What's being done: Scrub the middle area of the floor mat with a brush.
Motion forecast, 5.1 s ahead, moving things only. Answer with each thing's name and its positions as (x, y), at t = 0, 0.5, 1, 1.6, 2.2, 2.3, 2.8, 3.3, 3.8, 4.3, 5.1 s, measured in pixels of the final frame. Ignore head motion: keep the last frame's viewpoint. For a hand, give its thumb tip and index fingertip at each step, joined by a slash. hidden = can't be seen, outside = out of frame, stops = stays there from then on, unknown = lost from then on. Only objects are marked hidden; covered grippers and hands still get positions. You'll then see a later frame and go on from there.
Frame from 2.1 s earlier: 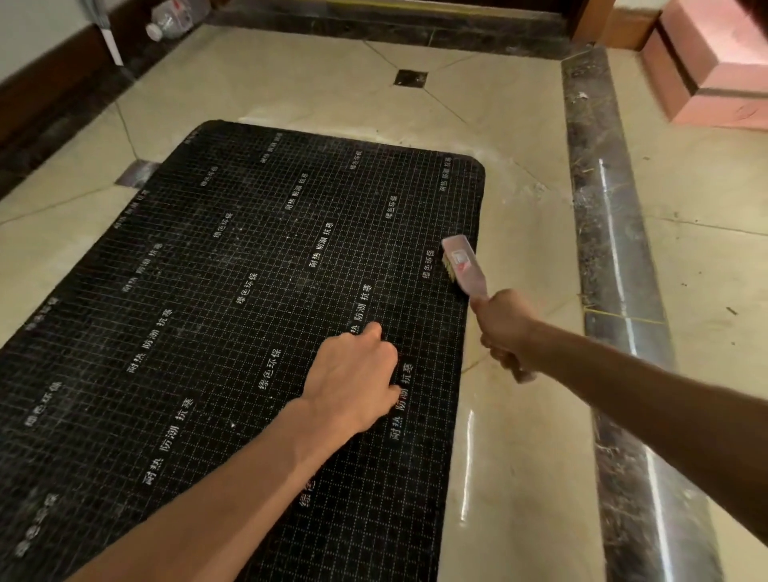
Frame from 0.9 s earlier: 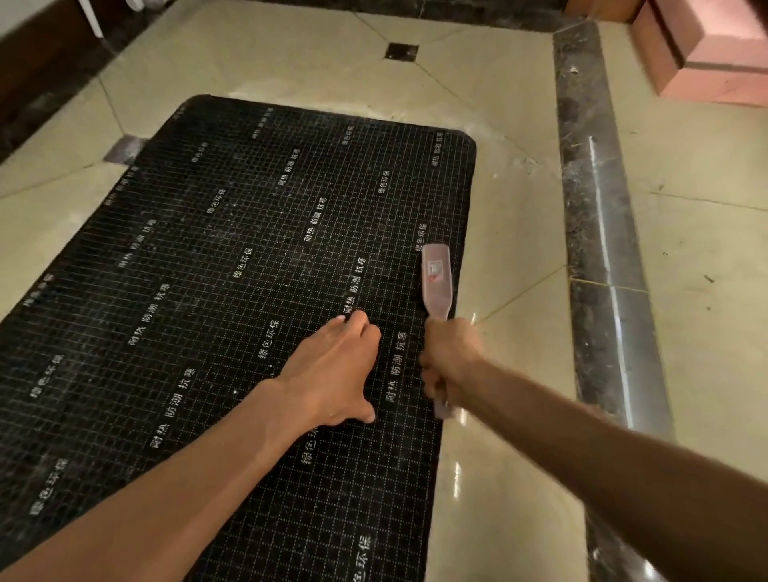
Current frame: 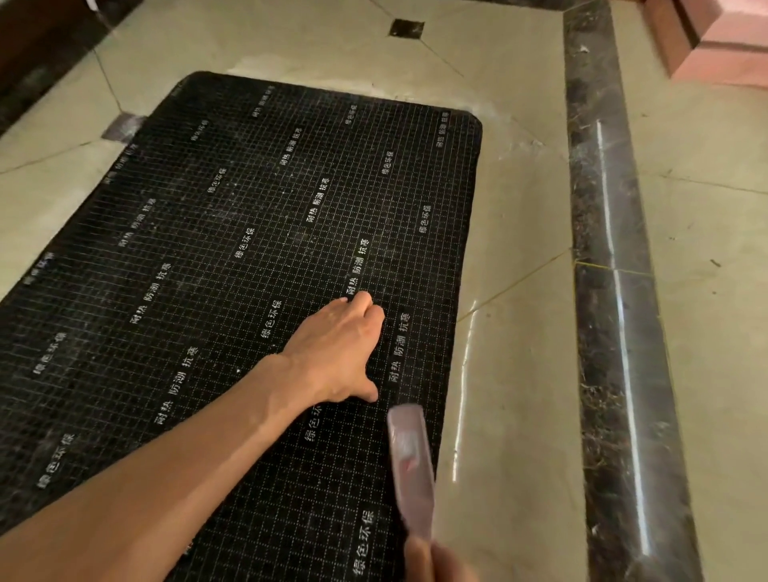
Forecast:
pink scrub brush: (435, 387) (413, 468) (427, 432) (414, 469) (418, 484) outside (416, 473) (411, 523) outside outside (422, 358)
left hand: (385, 400)/(377, 325) (374, 399)/(376, 330) (374, 412)/(363, 383) (365, 444)/(366, 396) (362, 447)/(364, 405) (364, 450)/(363, 405) (378, 516)/(377, 425) (372, 531)/(368, 441) (347, 523)/(367, 430) (354, 520)/(367, 433) (383, 442)/(379, 355)

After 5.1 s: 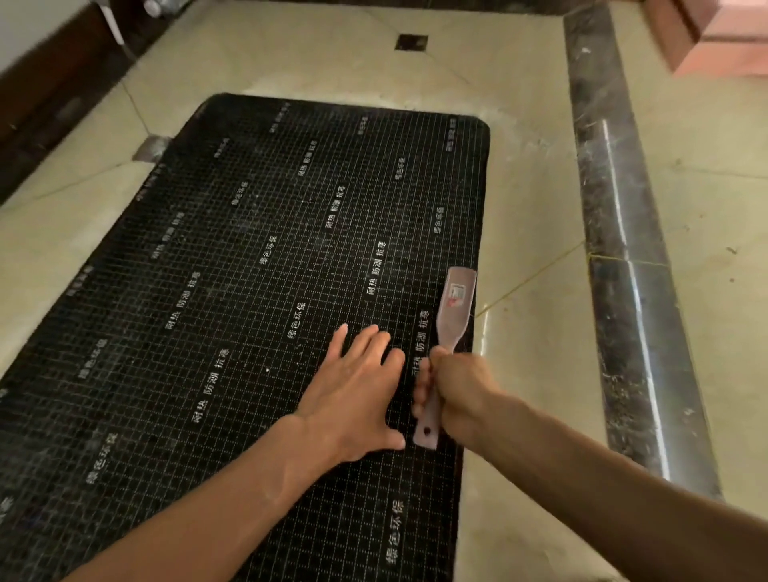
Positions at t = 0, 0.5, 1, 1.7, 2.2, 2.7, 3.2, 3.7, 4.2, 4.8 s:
pink scrub brush: (444, 352) (458, 353) (459, 370) (469, 320) (460, 304) (474, 200) (471, 196) (459, 272) (454, 258) (438, 333)
left hand: (409, 434)/(402, 351) (411, 437)/(407, 342) (437, 412)/(408, 336) (447, 360)/(407, 314) (444, 331)/(417, 290) (438, 340)/(430, 264) (436, 336)/(433, 258) (431, 316)/(429, 254) (439, 328)/(428, 255) (385, 467)/(389, 379)
right hand: (432, 355)/(420, 370) (457, 358)/(449, 392) (457, 369)/(448, 414) (468, 326)/(460, 357) (457, 311)/(446, 335) (473, 211)/(466, 221) (469, 204)/(467, 218) (451, 219)/(453, 258) (458, 243)/(453, 282) (451, 318)/(425, 333)

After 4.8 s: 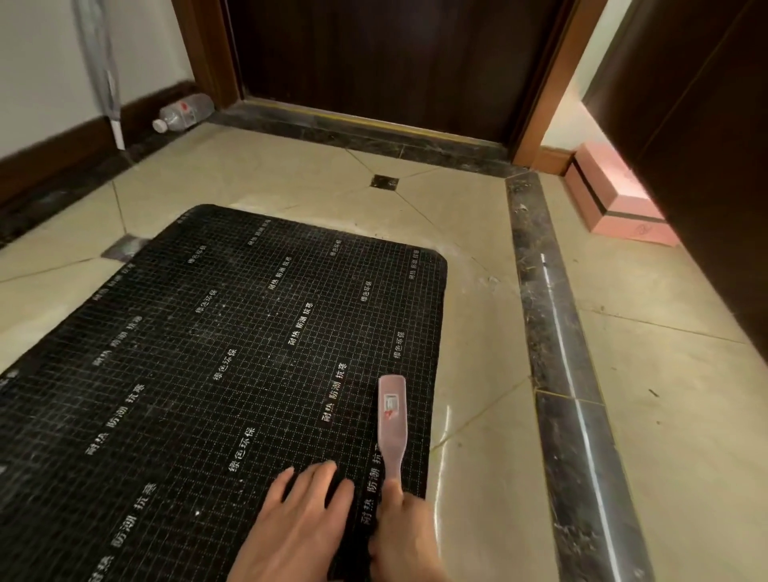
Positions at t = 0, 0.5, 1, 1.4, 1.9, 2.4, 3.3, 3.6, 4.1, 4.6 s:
pink scrub brush: (392, 472) (381, 464) outside (369, 480) (379, 493) outside (405, 527) (408, 573) outside outside
left hand: outside/(336, 526) (352, 580)/(353, 487) outside/(349, 482) outside/(333, 510) outside/(340, 541) outside/(347, 526) outside/(344, 525) outside/(348, 524) outside/(316, 570) outside
right hand: (406, 455)/(379, 470) (375, 476)/(357, 505) outside (365, 492)/(343, 517) (373, 501)/(350, 537) outside (405, 538)/outside (416, 580)/outside outside outside

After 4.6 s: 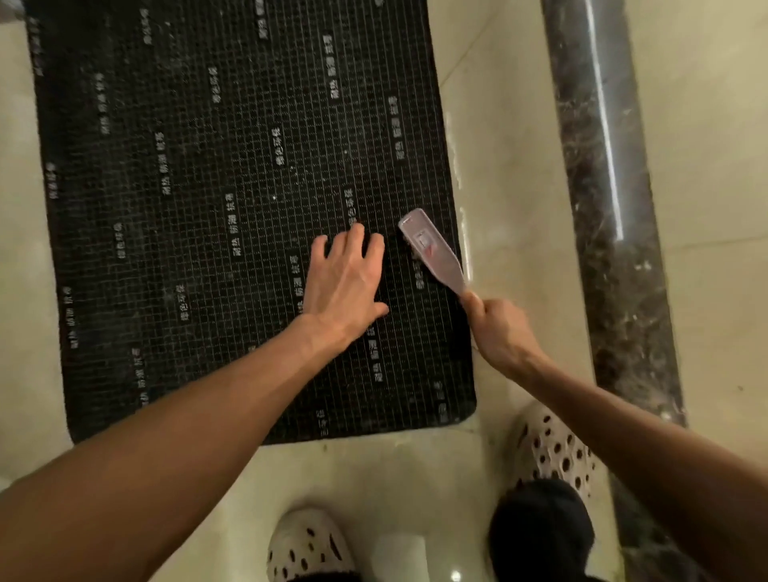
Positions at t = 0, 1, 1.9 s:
pink scrub brush: (461, 288) (410, 418) (568, 400)
left hand: (390, 312)/(373, 234) (358, 400)/(333, 358) (401, 478)/(354, 417)
right hand: (464, 285)/(467, 332) (411, 419)/(411, 457) (584, 436)/(601, 452)

